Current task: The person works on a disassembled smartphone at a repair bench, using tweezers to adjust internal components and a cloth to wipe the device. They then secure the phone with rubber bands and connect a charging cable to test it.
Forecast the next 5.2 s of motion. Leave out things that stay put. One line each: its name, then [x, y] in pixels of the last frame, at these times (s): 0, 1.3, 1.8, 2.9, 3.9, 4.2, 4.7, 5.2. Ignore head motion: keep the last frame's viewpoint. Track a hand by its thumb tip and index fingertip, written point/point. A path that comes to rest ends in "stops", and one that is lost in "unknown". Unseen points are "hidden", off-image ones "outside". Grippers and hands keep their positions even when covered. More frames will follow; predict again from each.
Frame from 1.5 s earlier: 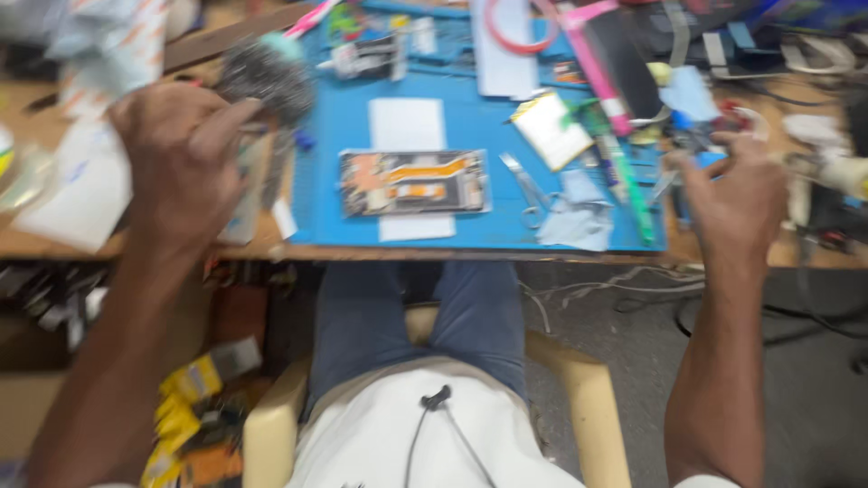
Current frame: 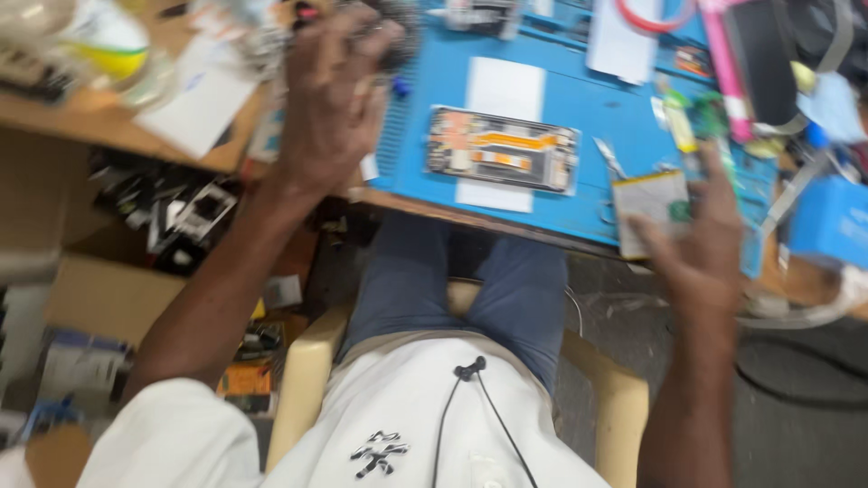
silver phone battery with yellow edge: [651, 213] [656, 237] [551, 194] [510, 148] [508, 151] [508, 158] [514, 156] [517, 166]
left hand: [374, 88]/[389, 43] [473, 176]/[495, 161] [490, 181]/[501, 166] [446, 179]/[445, 98] [453, 187]/[446, 111] [465, 230]/[472, 193] [465, 221]/[476, 190] [494, 171]/[488, 135]
right hand: [633, 219]/[705, 145] [654, 259]/[657, 192] [532, 231]/[559, 143] [520, 192]/[507, 141] [537, 202]/[536, 105] [532, 205]/[530, 102] [535, 199]/[540, 111] [525, 215]/[569, 126]

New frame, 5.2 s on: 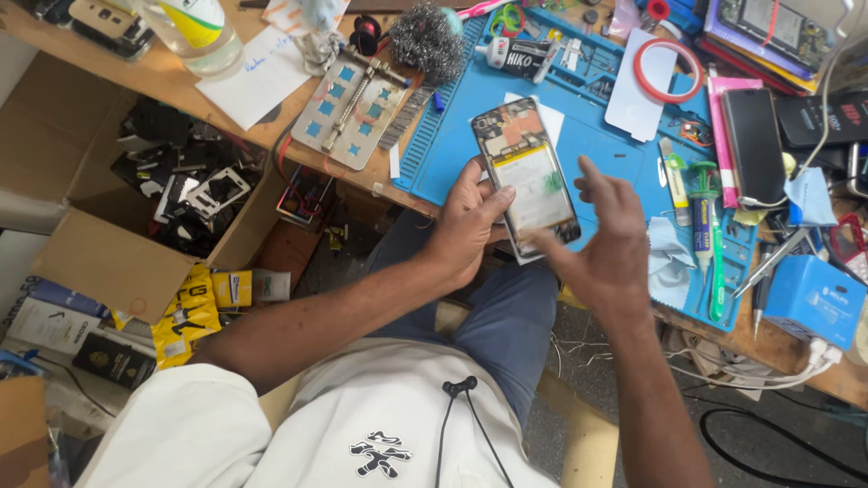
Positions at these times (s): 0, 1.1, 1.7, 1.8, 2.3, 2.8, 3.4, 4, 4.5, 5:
disassembled smartphone: [525, 178] [545, 206] [544, 210] [544, 212] [542, 214] [539, 216] [539, 220] stops
silver phone battery with yellow edge: [532, 191] [537, 229] [536, 232] [536, 234] [533, 236] [527, 242] stops
left hand: [511, 190]/[510, 158] [534, 209]/[543, 177] [531, 213]/[538, 184] [532, 213]/[541, 184] [535, 187]/[539, 192] [534, 191]/[536, 195] [531, 184]/[536, 196] [530, 191]/[530, 203] [535, 200]/[531, 205] [534, 198]/[542, 196]
right hand: [533, 235]/[585, 160] [576, 187]/[579, 181] [576, 188]/[577, 186] [575, 190]/[577, 186] [569, 193]/[574, 186] [544, 193]/[571, 168] [546, 191]/[567, 173] [542, 194]/[568, 172] [546, 203]/[577, 164] [547, 202]/[580, 161]

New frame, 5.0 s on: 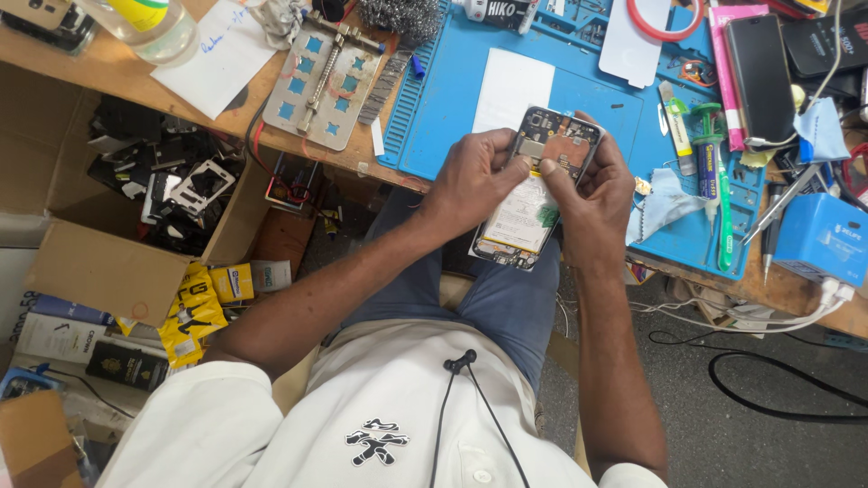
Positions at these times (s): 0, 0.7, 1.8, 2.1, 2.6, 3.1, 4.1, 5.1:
disassembled smartphone: [536, 188] [531, 191] [532, 206] [530, 207] [541, 186] [537, 169] [529, 153] [541, 121]
silver phone battery with yellow edge: [525, 214] [518, 218] [522, 223] [522, 223] [539, 202] [545, 182] [537, 164] [556, 132]
left hand: [529, 162]/[538, 159] [531, 164]/[520, 171] [534, 132]/[531, 155] [536, 132]/[532, 158] [508, 103]/[524, 114] [460, 131]/[486, 104] [436, 123]/[469, 88] [441, 129]/[475, 91]
right hand: [544, 165]/[576, 117] [534, 166]/[566, 130] [566, 158]/[567, 150] [562, 160]/[563, 156] [564, 160]/[563, 134] [549, 148]/[559, 130] [512, 187]/[542, 121] [549, 174]/[561, 94]

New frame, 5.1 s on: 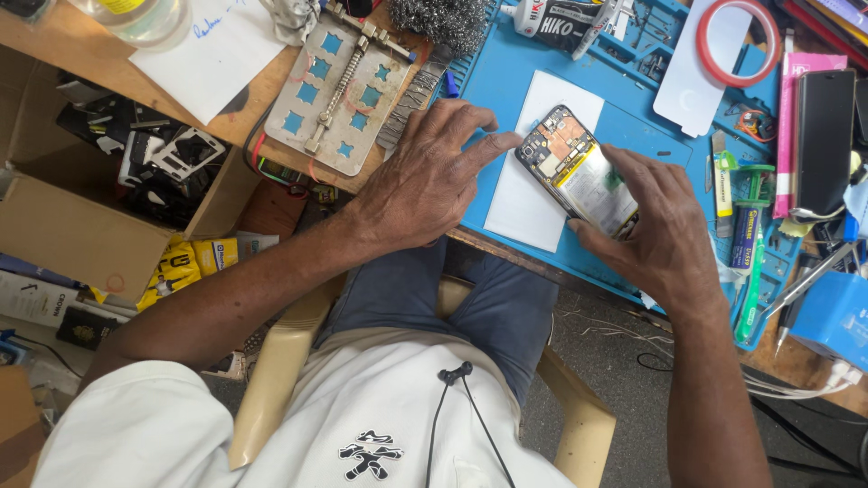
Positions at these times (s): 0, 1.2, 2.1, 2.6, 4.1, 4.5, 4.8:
disassembled smartphone: [580, 174] [576, 169] [583, 176] [593, 191] [584, 183] [630, 137] [643, 182]
white cover sheet with handwriting: hidden hidden hidden hidden hidden [628, 132] [644, 180]
left hand: [468, 171]/[513, 136] [501, 167]/[545, 141] [523, 188]/[576, 142] [522, 181]/[577, 142] [545, 186]/[582, 132] [632, 66]/[646, 36] [636, 149]/[655, 111]
right hand: [578, 231]/[608, 148] [525, 240]/[550, 167] [578, 226]/[605, 167] [629, 219]/[644, 171] [590, 238]/[613, 181] [641, 176]/[659, 148] [637, 211]/[643, 175]

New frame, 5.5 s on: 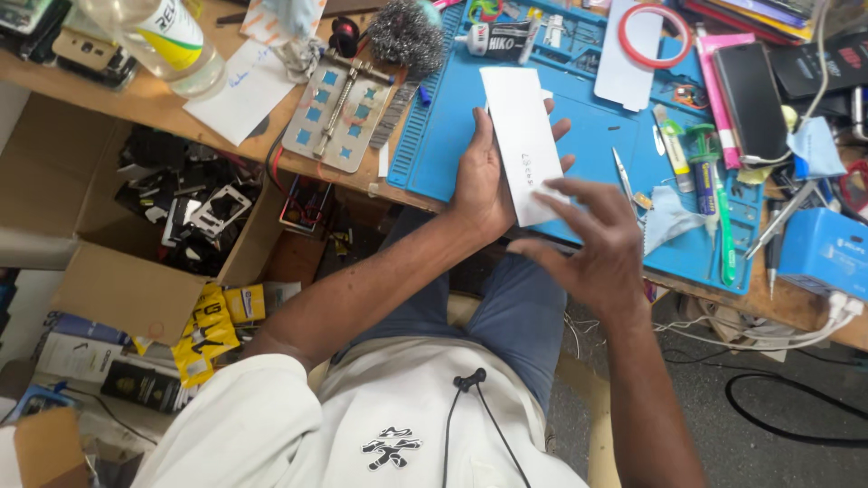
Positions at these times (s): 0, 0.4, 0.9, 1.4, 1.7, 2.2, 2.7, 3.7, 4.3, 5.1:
disassembled smartphone: [521, 149] [527, 154] [511, 141] [523, 165] [523, 163] [521, 153] [524, 157] [537, 191] [538, 152] [531, 202]
white cover sheet with handwriting: [522, 144] [530, 148] [513, 137] [533, 134] [576, 132] [722, 77] [595, 128] [539, 184] stops
left hand: [473, 108]/[534, 88] [481, 115]/[535, 99] [468, 110]/[518, 93] [473, 109]/[536, 90] [498, 116]/[550, 119] [488, 105]/[553, 98] [484, 107]/[563, 105] [510, 142]/[580, 162] [481, 116]/[543, 89] [514, 222]/[517, 200]
right hand: [520, 244]/[542, 197] [530, 224]/[537, 206] [525, 215]/[536, 208] [581, 146]/[582, 157] [657, 111]/[641, 130] [795, 166]/[780, 169] [644, 161]/[648, 120] [585, 130]/[590, 117] [541, 183]/[546, 170] [548, 239]/[563, 222]

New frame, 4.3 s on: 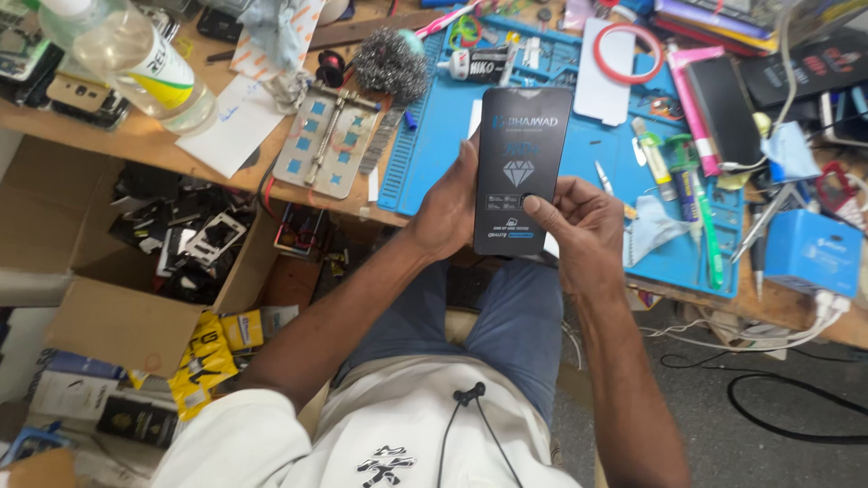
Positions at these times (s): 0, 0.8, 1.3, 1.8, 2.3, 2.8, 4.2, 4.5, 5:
disassembled smartphone: [521, 172] [517, 220] [483, 213] [416, 145] [385, 159] [363, 106] [429, 117] [426, 110] [447, 124]
small bunch of rubber bands: hidden hidden hidden [664, 107] [649, 96] [462, 29] [547, 84] [570, 136] [578, 169]
left hand: [463, 142]/[522, 113] [502, 240]/[504, 219] [473, 234]/[481, 210] [406, 165]/[415, 148] [376, 176]/[382, 157] [357, 128]/[360, 111] [423, 138]/[426, 124] [423, 134]/[421, 119] [437, 148]/[439, 133]
right hand: [526, 201]/[531, 188] [535, 255]/[549, 238] [522, 266]/[541, 226] [665, 104]/[673, 96] [646, 87]/[656, 79] [462, 16]/[469, 4] [548, 80]/[546, 71] [588, 109]/[581, 106] outside/[674, 477]

